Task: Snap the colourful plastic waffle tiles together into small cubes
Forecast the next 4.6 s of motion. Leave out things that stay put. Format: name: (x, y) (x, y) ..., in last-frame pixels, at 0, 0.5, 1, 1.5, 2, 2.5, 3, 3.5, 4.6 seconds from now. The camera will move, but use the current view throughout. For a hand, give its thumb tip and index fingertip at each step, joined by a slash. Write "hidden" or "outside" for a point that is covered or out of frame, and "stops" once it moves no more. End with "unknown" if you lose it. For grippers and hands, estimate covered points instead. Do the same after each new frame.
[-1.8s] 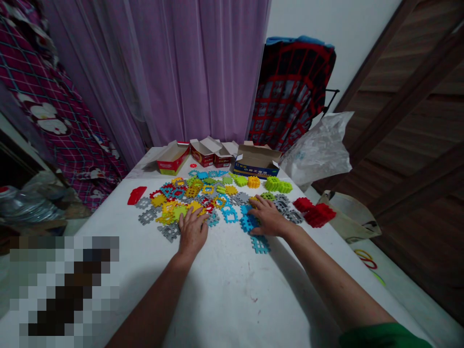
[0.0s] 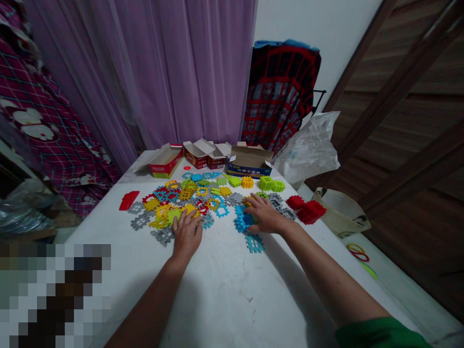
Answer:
light blue open-centre waffle tile: (221, 210) (221, 210) (221, 210) (227, 209) (231, 214) (241, 216) (251, 218) (248, 221) (238, 220)
right hand: (249, 231)/(243, 215) (247, 233)/(240, 215) (249, 212)/(245, 216) (266, 214)/(262, 215) (270, 213)/(265, 213) (271, 213)/(266, 213) (272, 212)/(266, 213) (269, 213)/(264, 214) (254, 221)/(251, 224)

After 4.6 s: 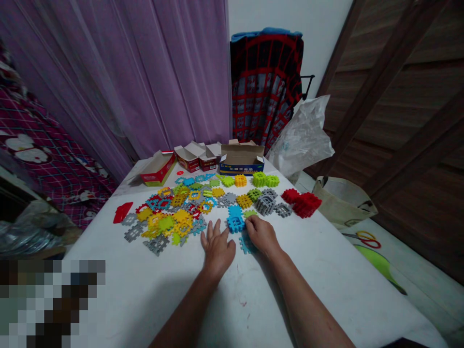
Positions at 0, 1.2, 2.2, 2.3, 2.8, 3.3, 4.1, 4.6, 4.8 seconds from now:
teal lattice waffle tile: (247, 245) (248, 244) (251, 230) (252, 230) (253, 229) (255, 228) (254, 228) (259, 228) (274, 226)
teal lattice waffle tile: (199, 226) (199, 226) (199, 226) (199, 226) (199, 226) (201, 238) (202, 243) (234, 238) (254, 230)
left hand: (227, 242)/(230, 231) (219, 243)/(224, 229) (203, 241)/(210, 234) (196, 240)/(201, 234) (197, 235)/(199, 231) (199, 246)/(200, 238) (197, 249)/(201, 246) (229, 247)/(233, 243) (249, 239)/(251, 236)
right hand: (247, 221)/(245, 224) (254, 258)/(249, 238) (254, 229)/(252, 229) (245, 231)/(242, 231) (248, 226)/(246, 227) (265, 218)/(264, 218) (259, 229)/(263, 224) (266, 234)/(266, 229) (280, 231)/(278, 225)

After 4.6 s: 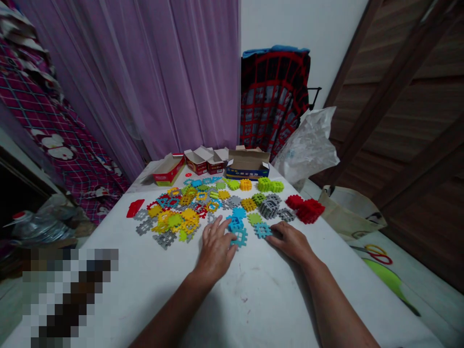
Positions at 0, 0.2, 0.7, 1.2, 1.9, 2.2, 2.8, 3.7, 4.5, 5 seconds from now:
teal lattice waffle tile: (262, 230) (278, 229) (281, 227) hidden hidden hidden hidden hidden hidden hidden
teal lattice waffle tile: (239, 237) (258, 230) (279, 226) stops
teal open-centre waffle tile: (167, 202) (167, 202) (167, 202) (167, 202) (167, 202) (167, 202) (167, 202) (172, 202) (203, 220) (214, 227)
left hand: (233, 246)/(237, 242) (253, 239)/(255, 236) (280, 234)/(279, 230) (278, 235)/(278, 230) (280, 235)/(279, 230) (280, 236)/(280, 230) (242, 236)/(247, 229) (172, 208)/(174, 205) (199, 218)/(197, 223) (209, 229)/(206, 231)
right hand: (270, 236)/(270, 232) (283, 235)/(282, 230) (296, 231)/(291, 229) (297, 231)/(291, 229) (295, 232)/(290, 229) (295, 232)/(291, 229) (288, 226)/(285, 224) (220, 239)/(218, 246) (220, 242)/(218, 249) (219, 236)/(219, 234)

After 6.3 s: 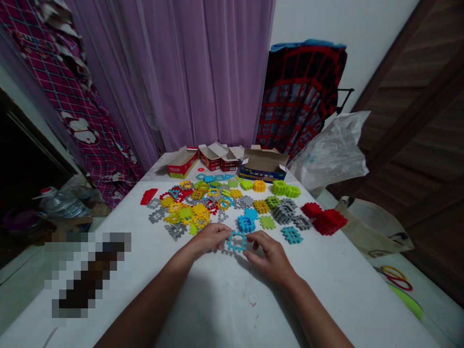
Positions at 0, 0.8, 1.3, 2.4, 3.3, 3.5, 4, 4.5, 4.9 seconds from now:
teal open-centre waffle tile: (236, 242) (293, 232) (292, 232) (296, 234) stops
solid yellow waffle tile: (199, 210) (199, 210) (199, 210) (199, 210) (199, 210) (200, 210) (200, 209) (225, 214) (232, 204)
left hand: (235, 232)/(233, 238) (198, 219)/(198, 219) (201, 221)/(200, 221) (201, 222)/(201, 222) (195, 216)/(195, 210) (200, 215)/(196, 205) (199, 215)/(197, 204) (226, 223)/(222, 210) (233, 211)/(228, 203)
right hand: (245, 251)/(242, 241) (295, 240)/(302, 242) (294, 242)/(301, 244) (294, 241)/(303, 244) (260, 225)/(259, 226) (260, 225)/(258, 226) (262, 224)/(260, 225) stops

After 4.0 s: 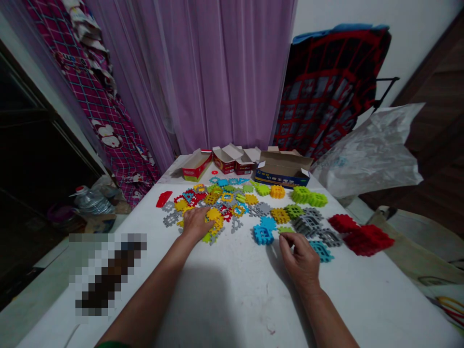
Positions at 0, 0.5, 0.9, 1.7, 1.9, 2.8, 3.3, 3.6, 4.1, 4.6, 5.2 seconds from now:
solid yellow waffle tile: (213, 215) (239, 222) (247, 211) (265, 195) (260, 195) (245, 243) (239, 222) (245, 221) stops
yellow open-centre waffle tile: hidden hidden hidden hidden hidden hidden hidden hidden hidden (201, 220) (225, 222)
left hand: (212, 221)/(210, 209) (241, 231)/(236, 217) (248, 218)/(243, 209) (262, 200)/(264, 193) (257, 202)/(258, 193) (238, 249)/(243, 237) (237, 228)/(236, 218) (243, 229)/(241, 219) (232, 233)/(234, 227) (206, 223)/(205, 216) (221, 224)/(220, 220)
right hand: (282, 237)/(280, 238) (282, 237)/(279, 238) (285, 236)/(282, 237) (291, 232)/(287, 233) (292, 233)/(287, 233) (288, 234)/(284, 235) (287, 234)/(284, 236) (287, 235)/(284, 236) (286, 235)/(284, 236) (283, 237)/(281, 238) (283, 237)/(281, 238)

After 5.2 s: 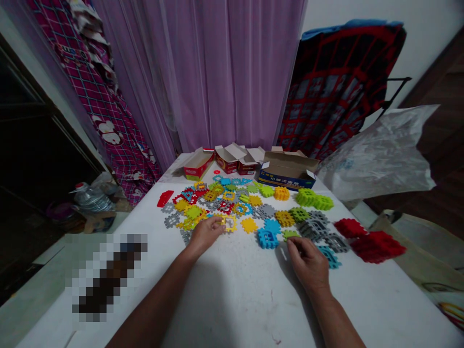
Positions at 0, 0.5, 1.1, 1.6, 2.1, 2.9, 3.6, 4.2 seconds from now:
yellow open-centre waffle tile: (228, 223) (242, 231) (262, 241) (257, 235) (253, 232) (258, 234) (280, 191) (281, 192)
left hand: (224, 226)/(223, 221) (239, 235)/(234, 235) (253, 240)/(249, 235) (252, 235)/(247, 238) (249, 231)/(243, 236) (255, 235)/(248, 239) (239, 227)/(239, 240) (241, 229)/(241, 243)
right hand: (289, 241)/(287, 243) (276, 245)/(271, 247) (271, 243)/(265, 238) (274, 241)/(271, 234) (266, 242)/(262, 239) (265, 240)/(263, 239) (285, 199)/(284, 200) (286, 194)/(288, 196)

